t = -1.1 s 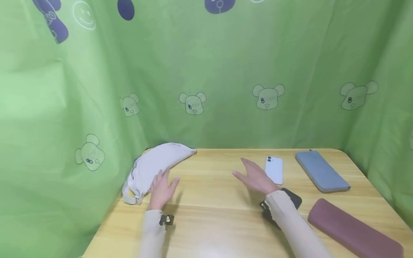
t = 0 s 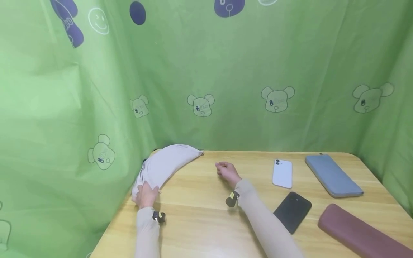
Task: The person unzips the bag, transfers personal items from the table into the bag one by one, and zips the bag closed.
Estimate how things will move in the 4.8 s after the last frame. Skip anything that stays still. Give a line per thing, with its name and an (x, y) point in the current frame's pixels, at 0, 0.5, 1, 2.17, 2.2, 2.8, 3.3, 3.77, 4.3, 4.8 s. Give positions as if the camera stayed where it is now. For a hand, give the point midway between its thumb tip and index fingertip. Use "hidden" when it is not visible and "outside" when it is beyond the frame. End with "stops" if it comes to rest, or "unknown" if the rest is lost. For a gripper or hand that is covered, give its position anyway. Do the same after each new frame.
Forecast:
light gray fabric waist bag: (163, 165) (167, 165) (179, 169) (203, 168) (204, 168) (212, 165) (214, 163) (215, 162) stops
left hand: (163, 184) (167, 190) (173, 191) (187, 183) (187, 183) (194, 189) (194, 190) (197, 185) (200, 185) (203, 188)
right hand: (228, 163) (229, 165) (232, 165) (253, 162) (254, 162) (263, 165) (268, 166) (257, 165) (222, 179) (211, 188)

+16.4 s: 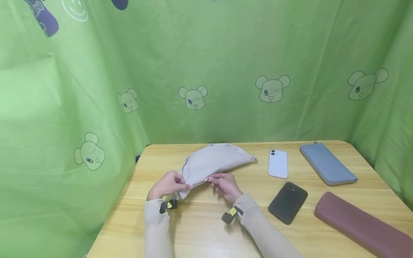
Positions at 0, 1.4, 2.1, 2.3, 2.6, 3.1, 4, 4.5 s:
right hand: (219, 178) (222, 176) (226, 174) (226, 174) (228, 173) (229, 172) (233, 170) (237, 168)

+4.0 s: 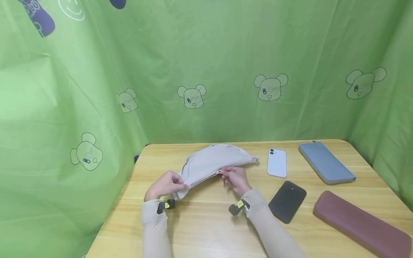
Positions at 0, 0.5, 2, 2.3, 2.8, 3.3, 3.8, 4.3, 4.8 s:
right hand: (231, 169) (236, 167) (242, 165) (242, 165) (245, 163) (246, 163) (250, 162) (255, 161) (259, 159)

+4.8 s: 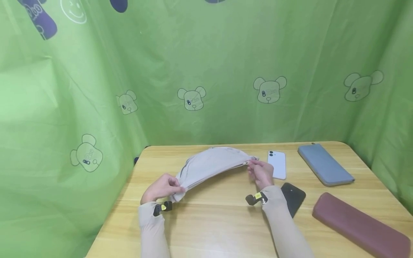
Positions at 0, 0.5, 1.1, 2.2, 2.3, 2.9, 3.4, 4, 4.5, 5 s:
left hand: (193, 192) (193, 194) (208, 193) (215, 187) (215, 185) (213, 177) (211, 175) stops
right hand: (258, 161) (261, 161) (263, 162) (263, 162) (263, 160) (255, 157) (263, 155) (305, 151) (345, 177) (373, 203)

